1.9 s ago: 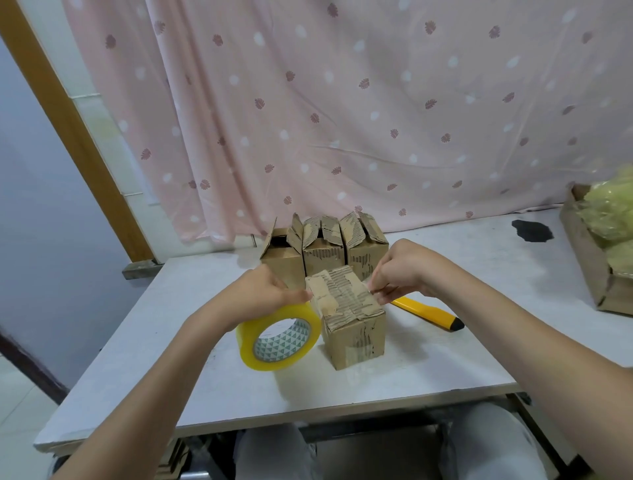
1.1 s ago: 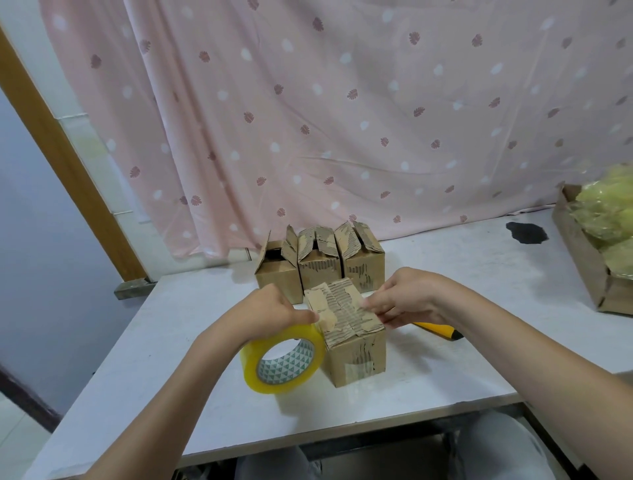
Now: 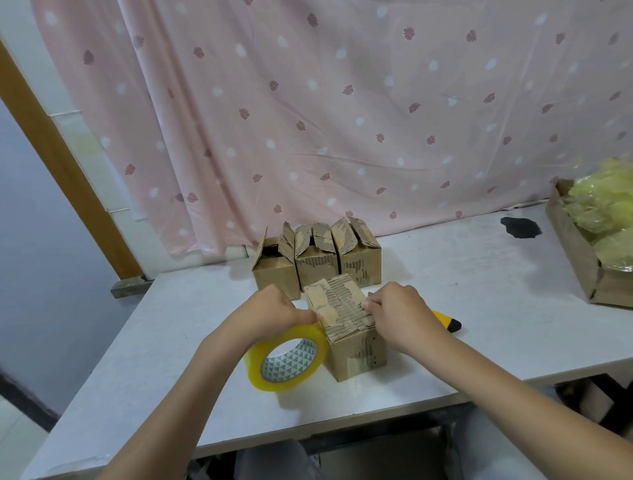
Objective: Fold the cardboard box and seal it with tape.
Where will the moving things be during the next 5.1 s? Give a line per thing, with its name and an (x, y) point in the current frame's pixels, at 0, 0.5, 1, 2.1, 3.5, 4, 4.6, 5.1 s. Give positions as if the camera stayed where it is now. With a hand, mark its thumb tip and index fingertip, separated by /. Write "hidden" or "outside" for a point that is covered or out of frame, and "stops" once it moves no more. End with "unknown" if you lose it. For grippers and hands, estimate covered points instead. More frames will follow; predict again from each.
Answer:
yellow packing tape roll: (287, 356) (286, 358) (287, 358) (287, 358) (293, 356) (293, 353) (281, 355) (268, 351)
left hand: (320, 314)/(279, 315) (319, 315)/(277, 315) (319, 314)/(280, 317) (320, 315)/(280, 317) (315, 302)/(293, 329) (309, 341)/(306, 306) (298, 347)/(301, 308) (291, 338)/(301, 300)
right hand: (368, 302)/(375, 322) (387, 283)/(378, 274) (372, 281)/(370, 286) (379, 301)/(374, 304) (309, 310)/(338, 301) (321, 316)/(343, 291) (324, 318)/(347, 301) (322, 304)/(350, 295)

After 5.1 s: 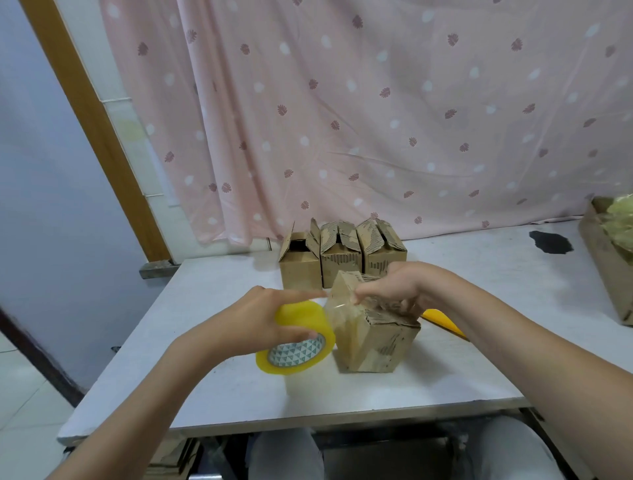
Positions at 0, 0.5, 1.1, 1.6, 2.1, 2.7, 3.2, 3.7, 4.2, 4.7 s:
yellow packing tape roll: (296, 338) (286, 343) (303, 338) (313, 336) (312, 344) (311, 349) (313, 349) (317, 343) (298, 344) (298, 353)
small closed cardboard box: (372, 326) (370, 326) (376, 327) (384, 329) (385, 332) (387, 333) (387, 333) (384, 329) stops
left hand: (319, 329)/(330, 293) (316, 332)/(330, 303) (339, 324)/(357, 307) (349, 324)/(368, 302) (328, 332)/(355, 315) (334, 337)/(359, 315) (335, 336)/(360, 313) (330, 338)/(350, 303) (303, 340)/(341, 307) (306, 339)/(352, 307)
right hand: (349, 299)/(375, 294) (362, 298)/(375, 306) (383, 300)/(390, 307) (368, 316)/(388, 312) (382, 321)/(394, 324) (364, 304)/(389, 298) (353, 311)/(377, 302) (349, 317)/(371, 307) (356, 310)/(385, 301) (358, 308)/(385, 302)

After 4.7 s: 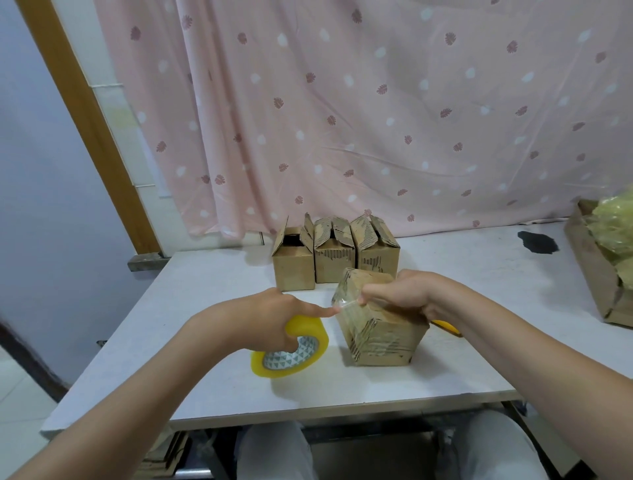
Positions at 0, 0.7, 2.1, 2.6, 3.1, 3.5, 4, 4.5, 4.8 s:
yellow packing tape roll: (291, 346) (307, 340) (306, 339) (311, 344) (310, 340) (314, 339) (303, 344) (310, 349) (310, 349)
small closed cardboard box: (380, 320) (380, 321) (384, 331) stops
left hand: (299, 333)/(346, 301) (324, 319)/(373, 295) (313, 329)/(358, 309) (321, 336)/(359, 309) (321, 335)/(352, 301) (316, 337)/(344, 303) (316, 334)/(343, 303) (331, 337)/(360, 314) (334, 337)/(360, 312)
right hand: (352, 302)/(378, 297) (378, 300)/(382, 313) (383, 319)/(391, 322) (375, 307)/(400, 304) (347, 316)/(378, 298) (355, 312)/(380, 299) (356, 315)/(381, 298) (356, 316)/(377, 304) (348, 318)/(377, 297)

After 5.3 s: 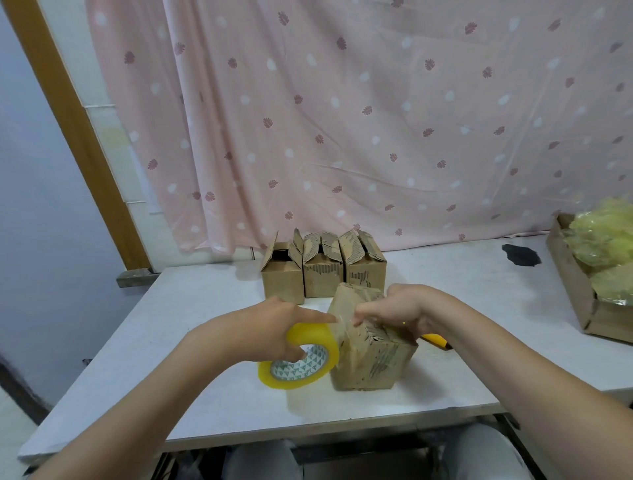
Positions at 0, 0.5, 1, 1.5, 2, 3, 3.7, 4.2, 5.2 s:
yellow packing tape roll: (299, 355) (291, 342) (282, 352) (286, 357) (302, 342) (307, 360) (305, 360) (302, 365) (309, 359)
small closed cardboard box: (371, 338) (361, 340) (361, 339) (362, 339) (372, 340) (374, 347) stops
left hand: (307, 349)/(340, 312) (286, 336)/(329, 311) (282, 342)/(328, 317) (286, 346)/(330, 324) (317, 326)/(351, 322) (310, 348)/(359, 331) (306, 343)/(359, 328) (304, 347)/(358, 331) (311, 362)/(338, 316)
right hand: (349, 326)/(373, 319) (351, 320)/(365, 322) (352, 322)/(366, 322) (359, 320)/(372, 324) (385, 320)/(390, 321) (373, 339)/(386, 343) (371, 337)/(387, 342) (369, 336)/(386, 340) (348, 328)/(362, 324)

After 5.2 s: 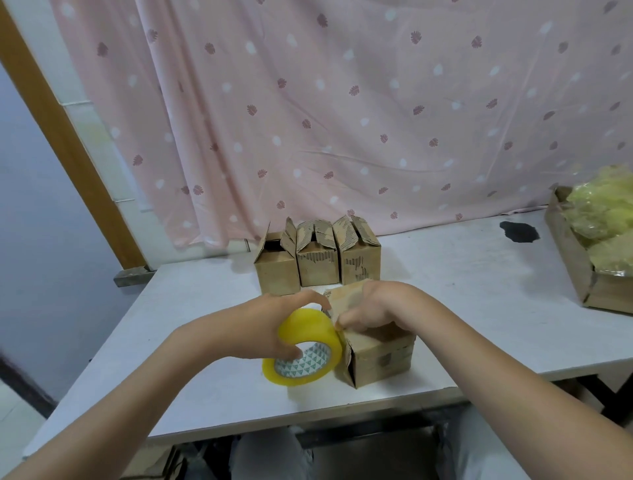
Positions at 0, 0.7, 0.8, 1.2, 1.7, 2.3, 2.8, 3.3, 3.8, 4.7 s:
yellow packing tape roll: (303, 347) (275, 355) (276, 355) (280, 357) (272, 351) (287, 350) (303, 344) (322, 336) (330, 339) (314, 354)
small closed cardboard box: (371, 336) (368, 335) (368, 335) (369, 332) (365, 331) (370, 325) (376, 324) (390, 326) stops
left hand: (305, 350)/(330, 303) (285, 351)/(325, 328) (288, 349)/(327, 328) (285, 354)/(323, 309) (279, 339)/(315, 310) (292, 340)/(335, 307) (311, 335)/(353, 307) (341, 319)/(375, 299) (326, 327)/(363, 302) (327, 339)/(365, 312)
right hand: (341, 315)/(356, 310) (331, 321)/(363, 305) (327, 310)/(364, 301) (331, 318)/(360, 305) (334, 316)/(369, 301) (354, 300)/(375, 313) (371, 294)/(388, 310) (372, 288)/(404, 304) (376, 315)/(393, 318) (369, 306)/(396, 295)

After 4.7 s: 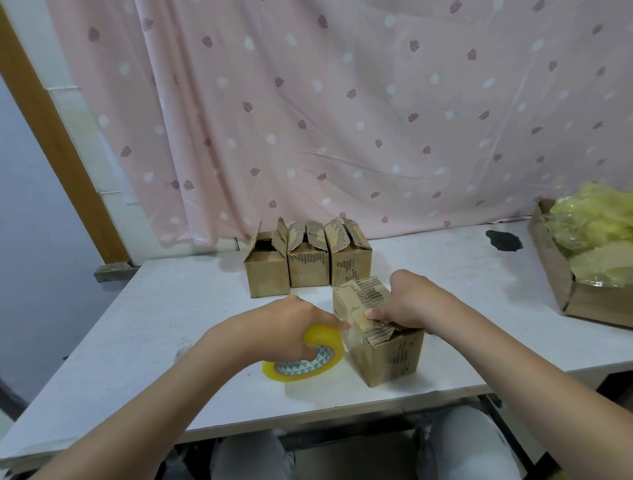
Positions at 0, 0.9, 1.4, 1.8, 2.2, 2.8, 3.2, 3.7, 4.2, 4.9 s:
yellow packing tape roll: (304, 355) (299, 341) (287, 337) (278, 350) (284, 345) (293, 335) (311, 320) (281, 345) (290, 354) (294, 351)
small closed cardboard box: (380, 333) (365, 328) (360, 328) (356, 329) (361, 330) (370, 331) (379, 334) stops
left hand: (317, 341)/(356, 315) (294, 332)/(332, 303) (280, 328)/(320, 300) (279, 338)/(325, 310) (291, 335)/(337, 315) (314, 322)/(357, 311) (306, 315)/(355, 291) (279, 338)/(329, 319) (299, 337)/(345, 318) (304, 336)/(347, 312)
right hand: (360, 308)/(386, 298) (344, 308)/(375, 307) (351, 310)/(371, 312) (353, 310)/(371, 316) (363, 310)/(371, 324) (352, 306)/(379, 318) (362, 318)/(386, 318) (367, 322)/(383, 324) (361, 316)/(388, 319) (322, 328)/(352, 323)

